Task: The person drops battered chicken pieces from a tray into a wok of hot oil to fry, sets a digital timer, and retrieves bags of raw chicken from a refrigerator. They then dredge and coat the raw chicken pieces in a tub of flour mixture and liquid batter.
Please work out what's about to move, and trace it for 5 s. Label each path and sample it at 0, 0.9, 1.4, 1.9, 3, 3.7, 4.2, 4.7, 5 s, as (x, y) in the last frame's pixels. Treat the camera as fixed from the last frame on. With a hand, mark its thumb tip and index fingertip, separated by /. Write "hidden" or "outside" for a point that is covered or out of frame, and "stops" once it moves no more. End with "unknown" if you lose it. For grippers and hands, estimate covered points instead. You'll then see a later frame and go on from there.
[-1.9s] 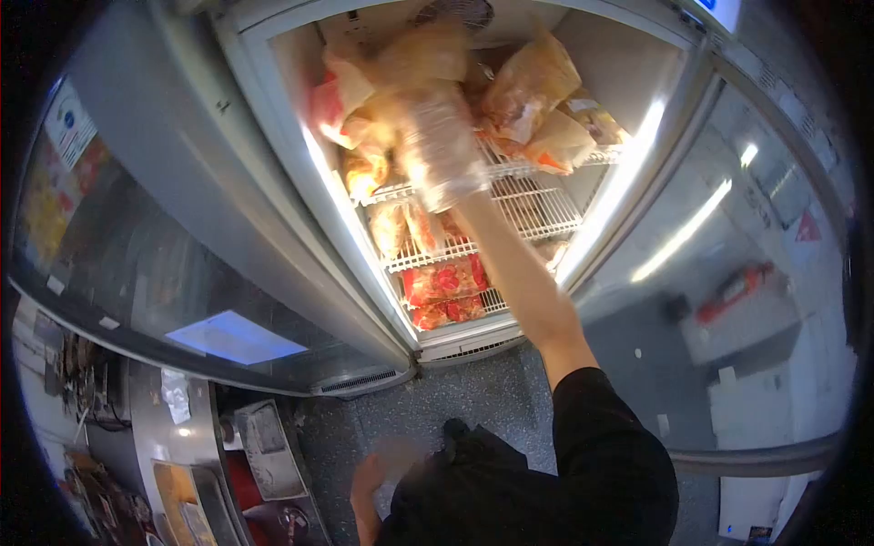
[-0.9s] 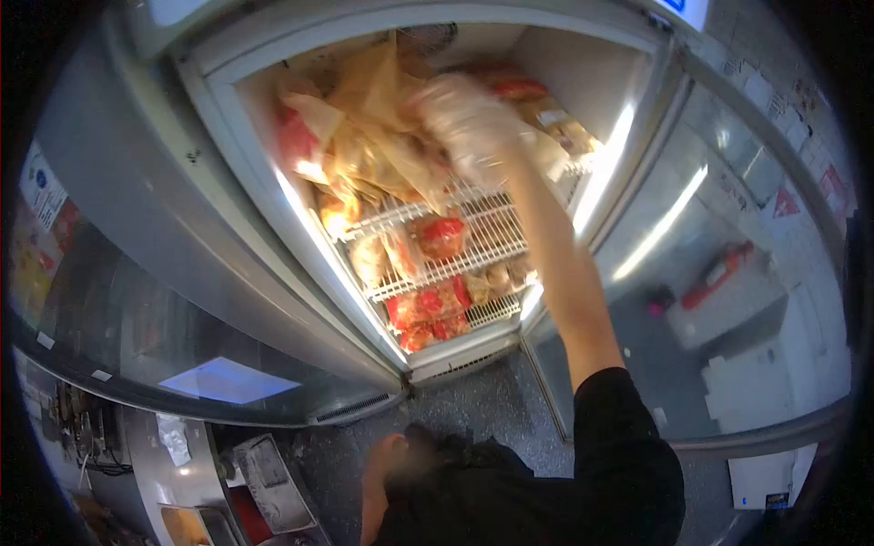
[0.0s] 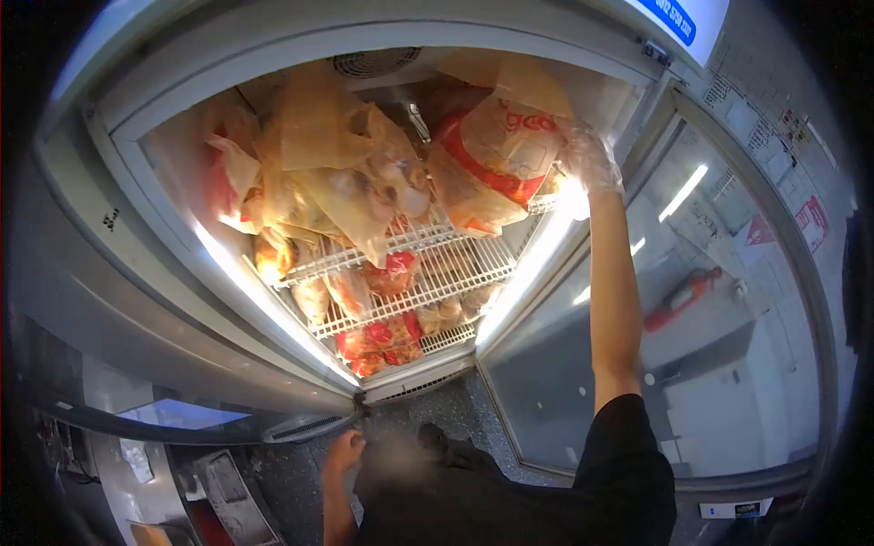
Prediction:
plastic bag with red lettering and stripe: (503, 136) (431, 119) (382, 117) (504, 128) (211, 515) hidden hidden hidden hidden
left hand: (363, 445)/(358, 436) (400, 440)/(394, 433) (397, 441)/(390, 434) (405, 430)/(399, 422) outside outside outside unknown
right hand: (554, 130)/(554, 116) (444, 86)/(422, 77) (441, 170)/(429, 149) (547, 160)/(528, 153) (225, 545)/(203, 513) unknown

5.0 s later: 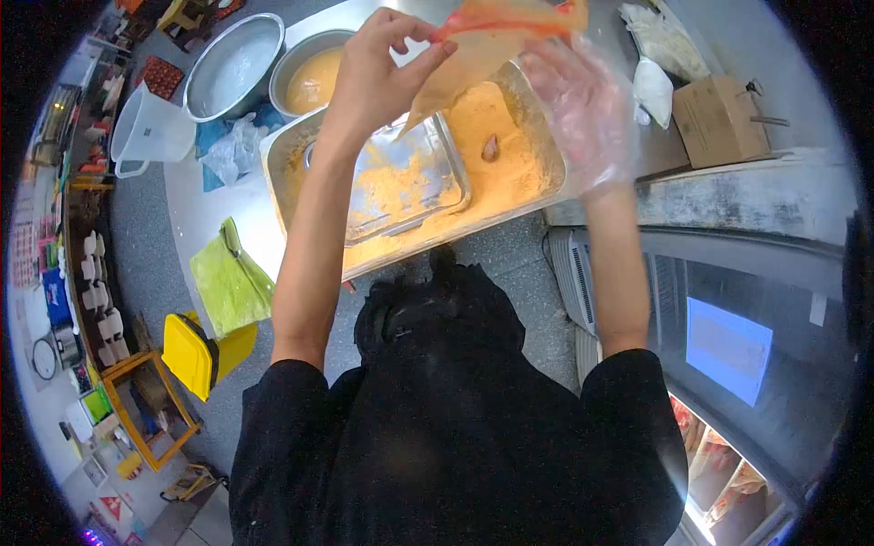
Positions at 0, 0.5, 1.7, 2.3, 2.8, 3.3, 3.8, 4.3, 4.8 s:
plastic bag with red lettering and stripe: (485, 48) (469, 64) (514, 62) (330, 66) (135, 295) (161, 360) (186, 290) (186, 373) hidden
small raw chicken pieces: (490, 147) hidden (518, 119) (396, 200) (277, 302) hidden hidden hidden hidden
left hand: (452, 53)/(436, 42) (550, 28)/(523, 26) (481, 7)/(468, 0) outside (99, 319)/(97, 317) (172, 423)/(166, 422) (295, 432)/(301, 427) (297, 400)/(297, 390) (327, 413)/(326, 402)
right hand: (573, 57)/(555, 43) (456, 100)/(443, 89) (529, 94)/(511, 84) (428, 118)/(424, 103) (159, 263)/(165, 242) (159, 359)/(160, 348) (185, 295)/(187, 289) (176, 356)/(176, 353) (253, 442)/(252, 434)

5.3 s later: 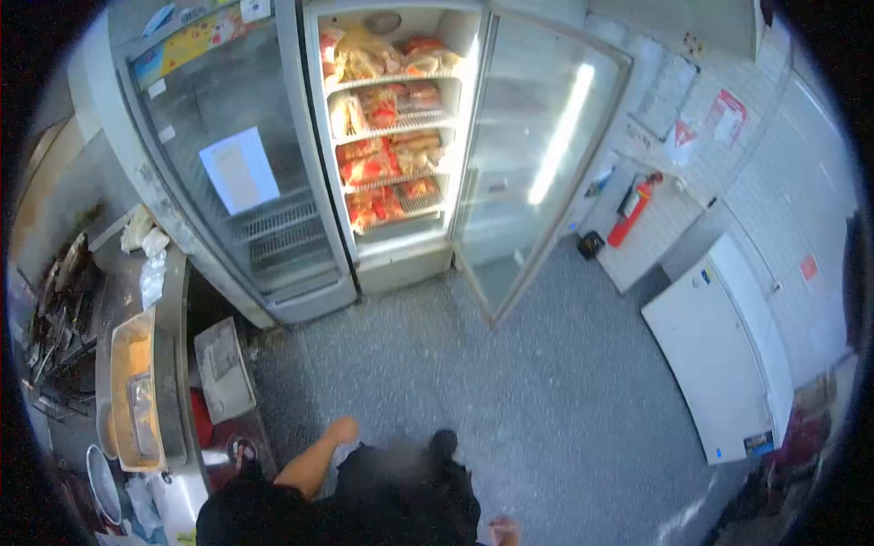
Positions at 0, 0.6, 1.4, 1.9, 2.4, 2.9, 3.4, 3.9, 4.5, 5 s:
bag of marinated chicken pieces: (421, 48) (421, 48) (421, 52) (418, 47) (402, 31) (405, 36) (405, 38) (412, 39) (410, 47) (411, 51)
left hand: (353, 433)/(349, 435) (344, 395)/(343, 403) (357, 273)/(357, 278) (355, 186)/(353, 188) (391, 31)/(386, 20) (395, 27)/(397, 24) (408, 21)/(406, 20) (410, 38)/(408, 22) (408, 69)/(410, 64) (412, 78)/(412, 77)
right hand: (488, 518)/(486, 517) (460, 155)/(460, 158) (423, 45)/(424, 44) (421, 33)/(419, 32) (409, 32)/(408, 25) (409, 31)/(411, 30) (411, 16)/(413, 17) (418, 24)/(418, 17) (417, 56)/(421, 50) (417, 53)/(415, 48)

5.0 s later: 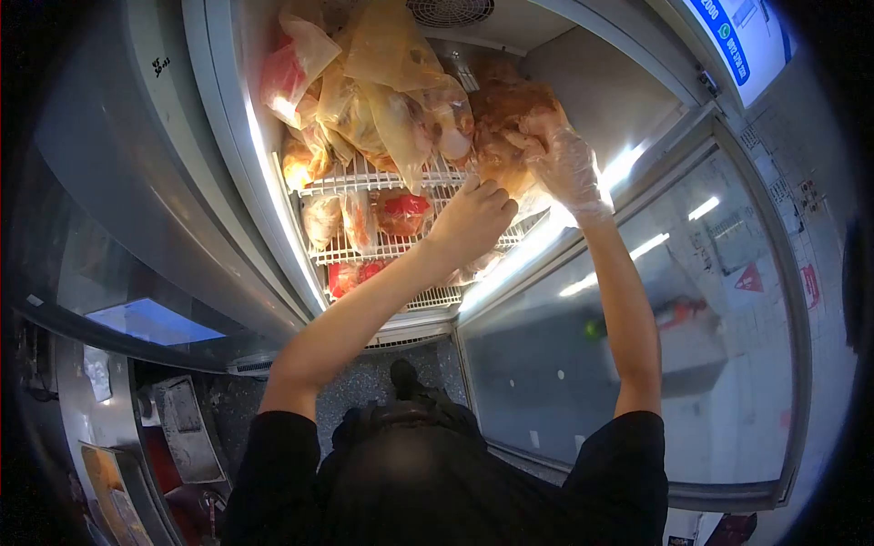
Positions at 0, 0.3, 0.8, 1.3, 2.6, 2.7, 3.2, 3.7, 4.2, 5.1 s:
left hand: (499, 220)/(499, 217) (491, 229)/(493, 226) (479, 225)/(483, 212) (466, 264)/(464, 258) (462, 261)/(458, 240) (455, 264)/(452, 243) (459, 289)/(462, 272) (443, 303)/(445, 292) (446, 315)/(448, 306) (413, 332)/(414, 324)
right hand: (532, 152)/(533, 137) (531, 171)/(520, 141) (506, 142)/(497, 129) (512, 183)/(502, 169) (525, 169)/(515, 146) (532, 176)/(527, 145) (527, 153)/(531, 140) (531, 161)/(534, 138) (535, 147)/(540, 122) (562, 144)/(560, 130)

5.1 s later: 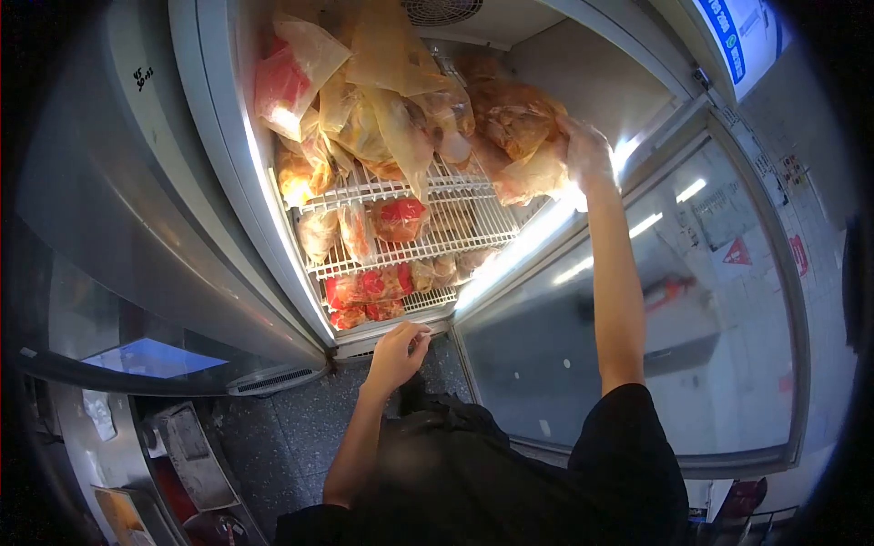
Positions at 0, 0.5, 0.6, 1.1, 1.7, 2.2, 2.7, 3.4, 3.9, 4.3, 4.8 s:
bag of marinated chicken pieces: (519, 123) (515, 125) (512, 125) (513, 124) (530, 142) (530, 142) (530, 142) hidden hidden hidden hidden
glass refrigerator door: (655, 307) (655, 307) (655, 307) (655, 307) (655, 307) (664, 343) (603, 500) hidden hidden hidden hidden
handful of marinated chicken: hidden hidden hidden hidden (606, 198) (592, 495) outside outside (140, 527) (140, 526) (132, 523)
left hand: (426, 340)/(427, 332) (422, 351)/(422, 341) (428, 349)/(428, 339) (418, 375)/(418, 365) (401, 437)/(400, 429) (592, 510)/(599, 504) (527, 527)/(534, 514) outside outside outside outside
right hand: (560, 140)/(557, 127) (548, 128)/(546, 115) (537, 132)/(534, 121) (535, 124)/(533, 114) (596, 218)/(598, 216) (601, 496)/(586, 477) outside unknown

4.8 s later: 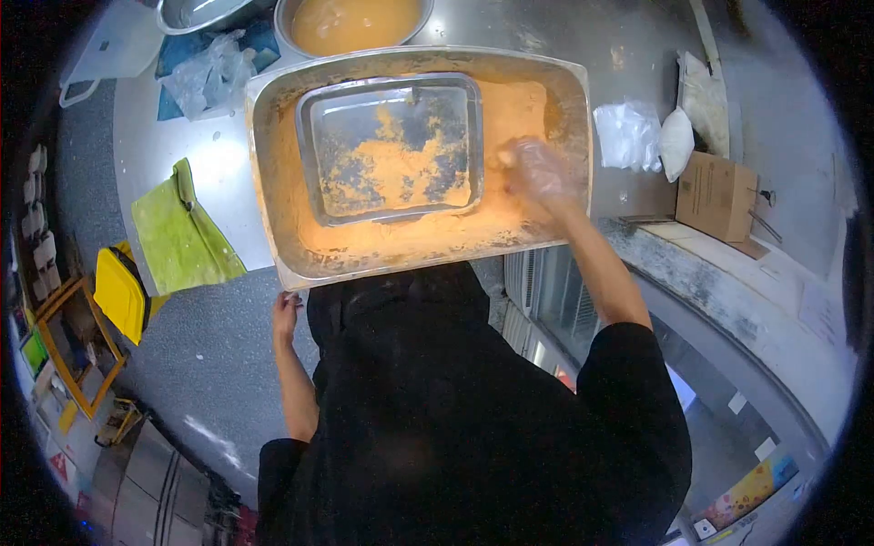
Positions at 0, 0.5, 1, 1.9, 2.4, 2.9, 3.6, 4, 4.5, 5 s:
handful of marinated chicken: (513, 156) (524, 156) (510, 167) (494, 158) (495, 134) (538, 143) (494, 128) (531, 146) (500, 124) (504, 118)
left hand: (295, 297)/(293, 291) (298, 299)/(297, 292) (295, 293)/(295, 288) (304, 297)/(304, 291) (307, 296)/(307, 290) (307, 284)/(307, 279) (308, 296)/(308, 291) (303, 294)/(302, 288) stops
right hand: (512, 172)/(513, 156) (524, 179)/(520, 165) (508, 184)/(509, 160) (488, 164)/(491, 139) (499, 136)/(496, 120) (532, 141)/(539, 128) (490, 132)/(491, 116) (534, 142)/(533, 136) (501, 133)/(499, 128) (508, 126)/(505, 123)

